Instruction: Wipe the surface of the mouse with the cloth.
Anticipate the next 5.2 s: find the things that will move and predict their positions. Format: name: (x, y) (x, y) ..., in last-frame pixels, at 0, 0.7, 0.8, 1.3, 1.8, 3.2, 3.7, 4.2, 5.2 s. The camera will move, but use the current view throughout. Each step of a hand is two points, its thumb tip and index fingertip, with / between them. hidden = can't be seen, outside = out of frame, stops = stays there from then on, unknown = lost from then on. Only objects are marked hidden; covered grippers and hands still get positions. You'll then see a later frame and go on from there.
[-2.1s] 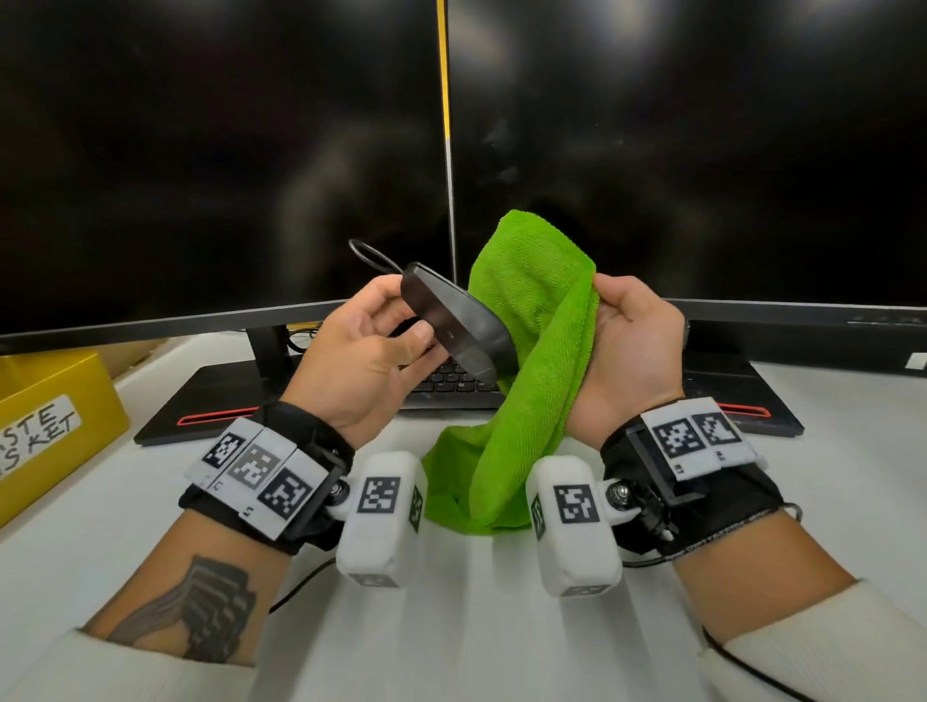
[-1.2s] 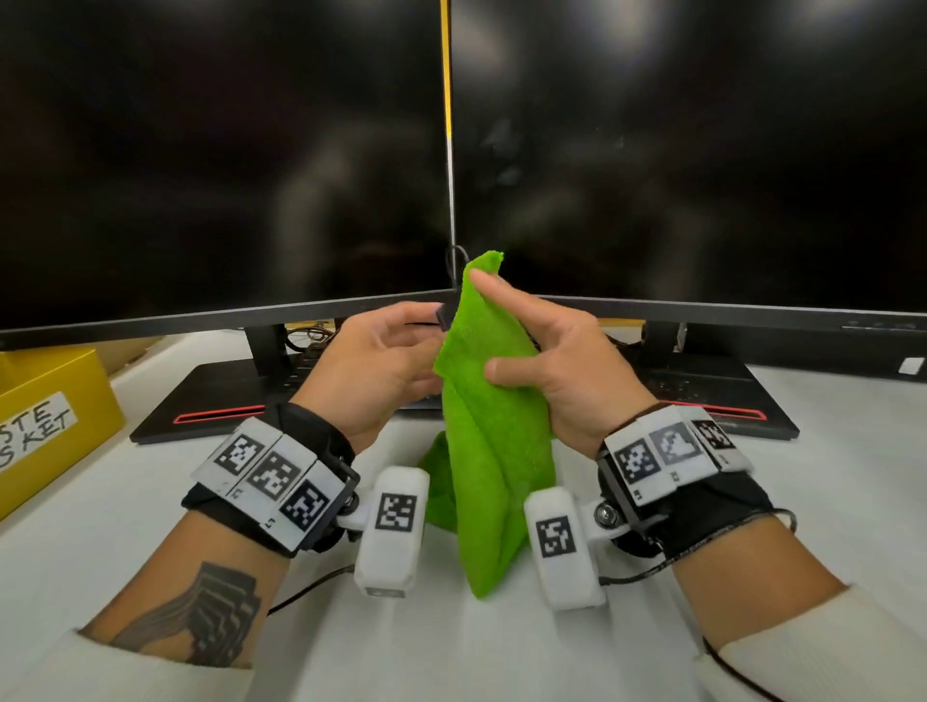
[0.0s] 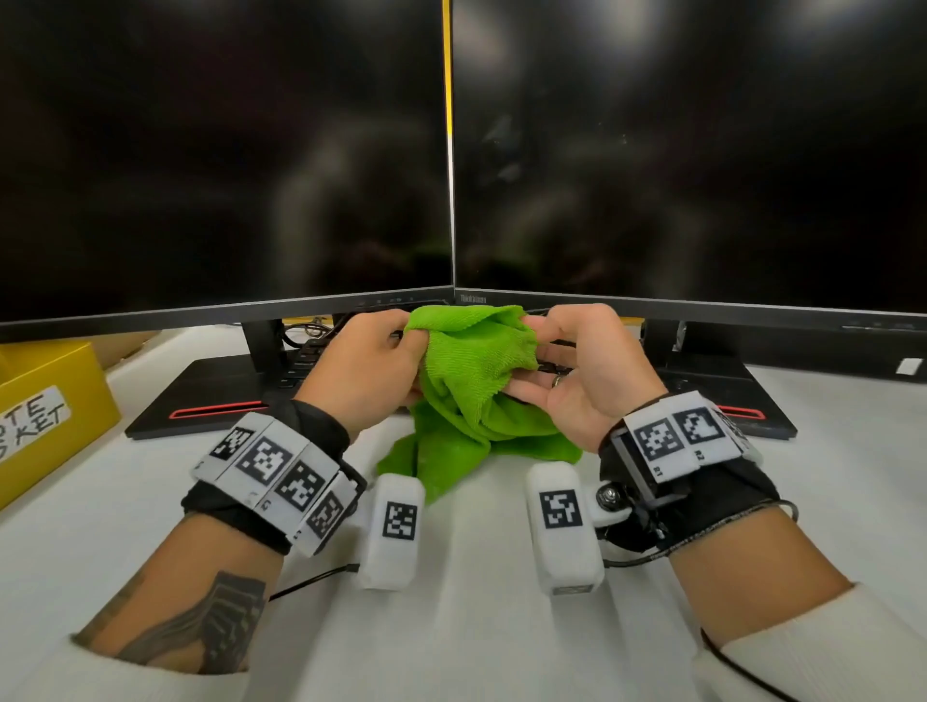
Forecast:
black wired mouse: hidden hidden hidden (494, 319) (510, 325) (476, 322) (490, 334) (489, 357) (468, 359)
green cloth: (471, 385) (470, 388) (471, 387) (465, 386) (430, 385) (450, 427) (449, 427) (436, 421) (431, 407)
left hand: (424, 332)/(447, 344) (479, 341)/(475, 343) (477, 336)/(478, 340) (448, 371)/(443, 280) (390, 313)/(390, 292) (482, 358)/(458, 343) (490, 371)/(471, 335) (452, 304)/(410, 369) (430, 291)/(384, 356)
right hand: (528, 348)/(512, 327) (556, 304)/(553, 296) (535, 320)/(530, 292) (548, 285)/(535, 311) (554, 327)/(543, 293) (492, 329)/(458, 307) (497, 329)/(457, 311) (501, 325)/(460, 303) (557, 285)/(541, 288)

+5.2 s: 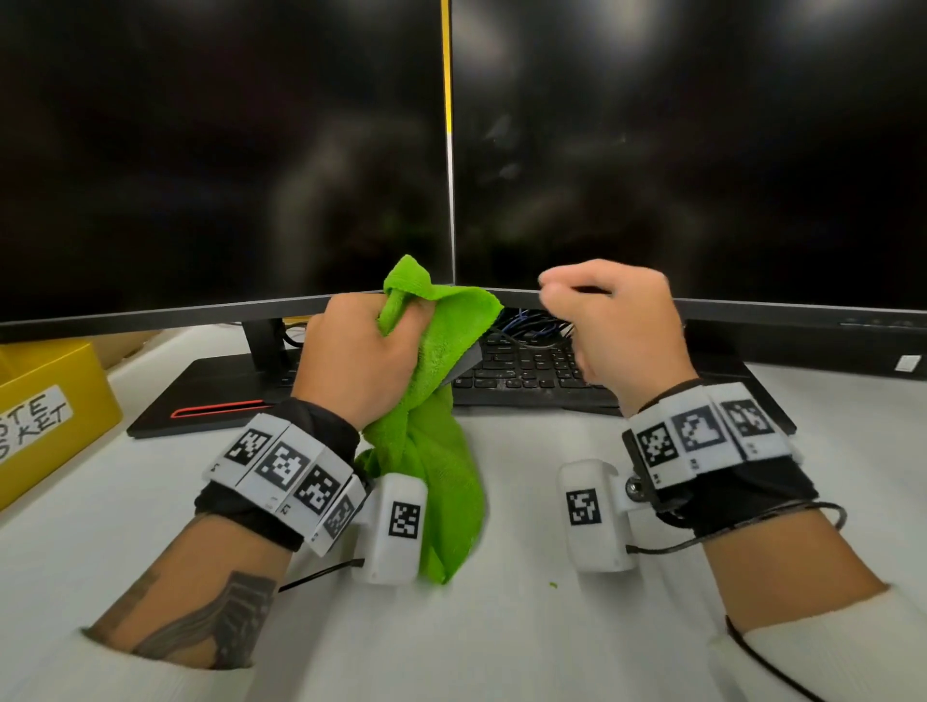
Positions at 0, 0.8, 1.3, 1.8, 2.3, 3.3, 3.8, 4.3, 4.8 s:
black wired mouse: (468, 358) (491, 339) (506, 328) (505, 327) (489, 341) (483, 274) (494, 311) (495, 289) (492, 297)
green cloth: (432, 405) (474, 394) (456, 377) (466, 385) (452, 363) (448, 388) (472, 399) (481, 393) (483, 388)
left hand: (429, 289)/(384, 355) (483, 297)/(511, 315) (457, 306)/(480, 311) (479, 315)/(488, 324) (426, 276)/(469, 306) (480, 297)/(465, 278) (477, 380)/(469, 318) (497, 368)/(482, 293) (499, 333)/(490, 316)
right hand: (556, 283)/(541, 286) (489, 335)/(477, 309) (466, 347)/(475, 272) (473, 358)/(500, 268) (475, 348)/(513, 281) (485, 318)/(483, 346) (539, 288)/(530, 284) (508, 307)/(493, 300) (522, 306)/(501, 295)

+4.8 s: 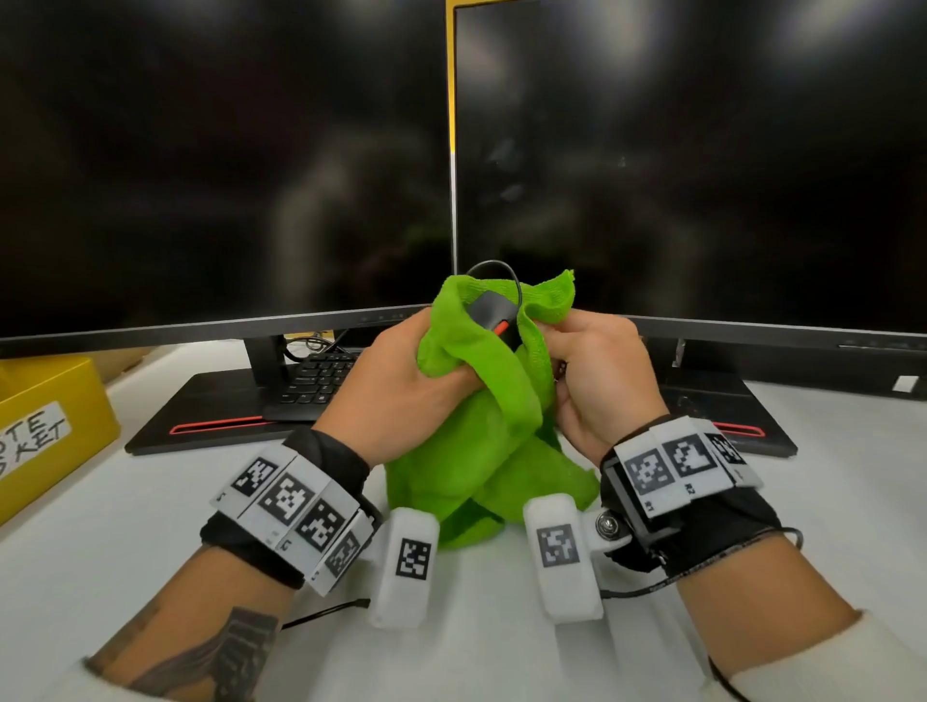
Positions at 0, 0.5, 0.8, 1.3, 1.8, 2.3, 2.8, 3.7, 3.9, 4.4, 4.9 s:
black wired mouse: (494, 318) hidden hidden hidden hidden hidden hidden hidden hidden hidden (457, 391)
green cloth: (485, 408) (483, 407) (495, 411) (487, 420) (476, 408) (464, 403) (472, 404) (469, 400) (455, 406) (458, 408) (444, 372)
left hand: (502, 354)/(492, 337) (451, 315)/(485, 323) (517, 407)/(508, 333) (512, 374)/(506, 346) (470, 327)/(481, 351) (462, 301)/(461, 342) (469, 316)/(480, 327) (465, 293)/(487, 313) (449, 294)/(479, 321) (469, 311)/(494, 347) (451, 283)/(465, 311)
right hand: (524, 327)/(503, 316) (517, 323)/(503, 319) (499, 323)/(517, 341) (491, 329)/(500, 333) (495, 331)/(495, 336) (480, 342)/(474, 314) (487, 332)/(475, 327) (471, 332)/(479, 374) (460, 329)/(467, 361) (480, 314)/(476, 343) (462, 345)/(452, 322)

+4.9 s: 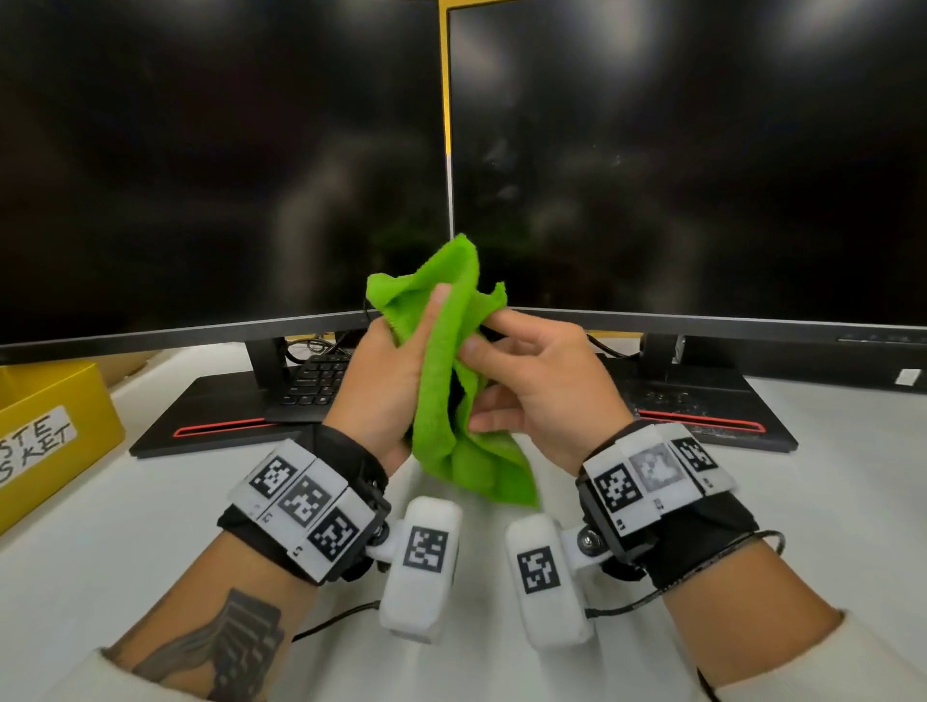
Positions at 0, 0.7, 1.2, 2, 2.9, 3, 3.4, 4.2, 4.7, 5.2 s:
black wired mouse: (455, 391) (454, 338) (453, 301) (435, 296) (470, 335) (466, 334) (434, 329) (477, 325) (479, 338) (516, 347)
green cloth: (442, 372) (440, 392) (440, 415) (456, 423) (475, 429) (475, 429) (465, 425) (433, 412) (421, 421) (459, 434)
left hand: (447, 283)/(463, 311) (459, 288)/(454, 302) (417, 310)/(445, 326) (435, 307)/(469, 343) (440, 289)/(486, 329) (441, 290)/(487, 325) (456, 293)/(492, 324) (413, 296)/(425, 350) (401, 285)/(401, 359) (497, 367)/(498, 365)
right hand: (459, 345)/(449, 322) (450, 360)/(441, 341) (444, 375)/(447, 341) (454, 356)/(452, 337) (503, 368)/(491, 327) (497, 365)/(485, 323) (452, 381)/(454, 353) (549, 312)/(549, 265) (537, 305)/(520, 290) (514, 311)/(501, 306)

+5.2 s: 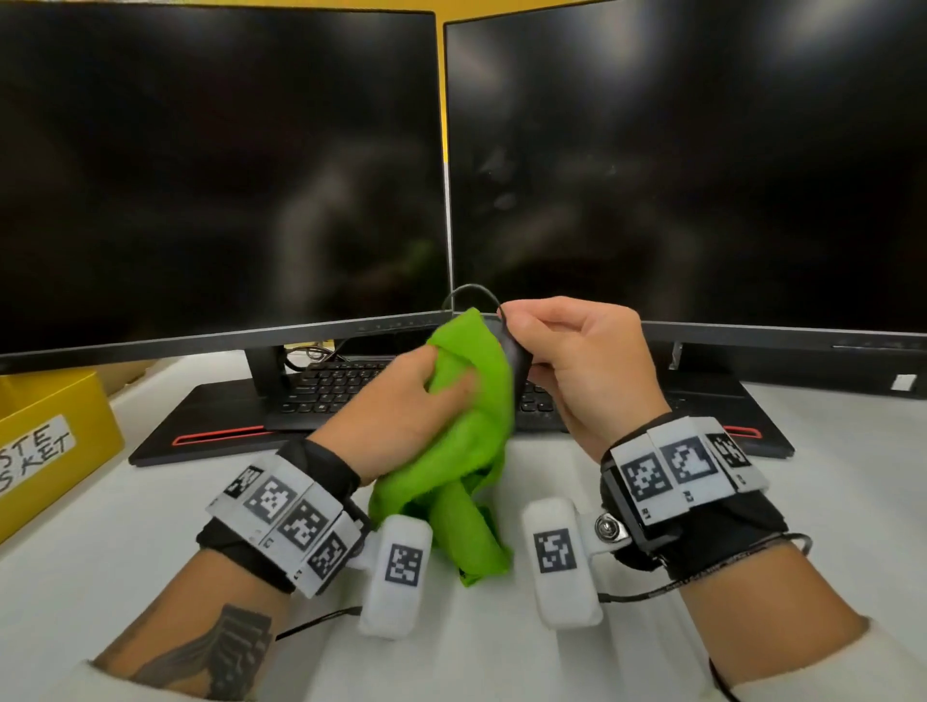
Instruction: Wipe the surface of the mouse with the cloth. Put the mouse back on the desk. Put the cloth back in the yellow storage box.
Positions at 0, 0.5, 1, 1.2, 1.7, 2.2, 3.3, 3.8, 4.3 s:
black wired mouse: (513, 355) (454, 414) (445, 364) (463, 358) (434, 361) (632, 326) (715, 427) (682, 424) (629, 411)
green cloth: (456, 441) (437, 403) (421, 424) (431, 400) (439, 405) (430, 411) (435, 408) (435, 412) (443, 417)
left hand: (494, 375)/(495, 373) (424, 301)/(444, 352) (376, 296)/(400, 346) (402, 299)/(430, 311) (405, 305)/(420, 325) (356, 294)/(385, 352) (354, 285)/(389, 337) (365, 294)/(398, 335) (401, 301)/(434, 337)
right hand: (510, 319)/(498, 314) (489, 327)/(491, 357) (435, 414)/(456, 306) (472, 379)/(470, 309) (482, 412)/(474, 316) (645, 387)/(645, 294) (668, 384)/(735, 381) (639, 398)/(701, 371) (622, 352)/(664, 354)

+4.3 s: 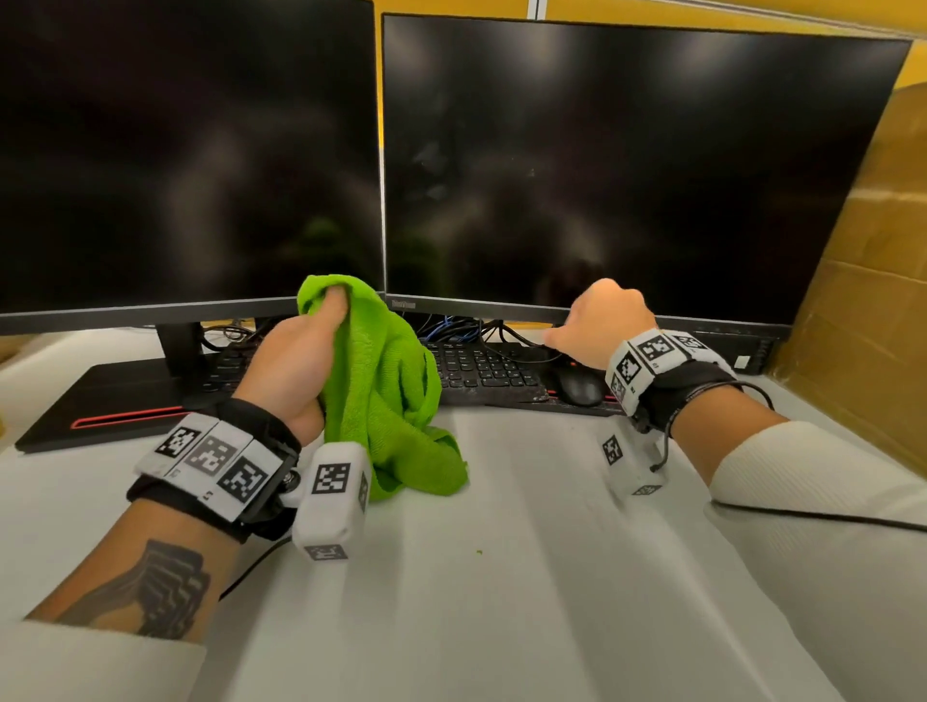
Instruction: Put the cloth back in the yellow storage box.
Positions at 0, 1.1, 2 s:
green cloth: (381, 391) (284, 327) hidden
left hand: (341, 280)/(372, 316) (273, 282)/(287, 252) outside
right hand: (537, 334)/(571, 336) (326, 230)/(283, 285) (64, 467)/(108, 447)

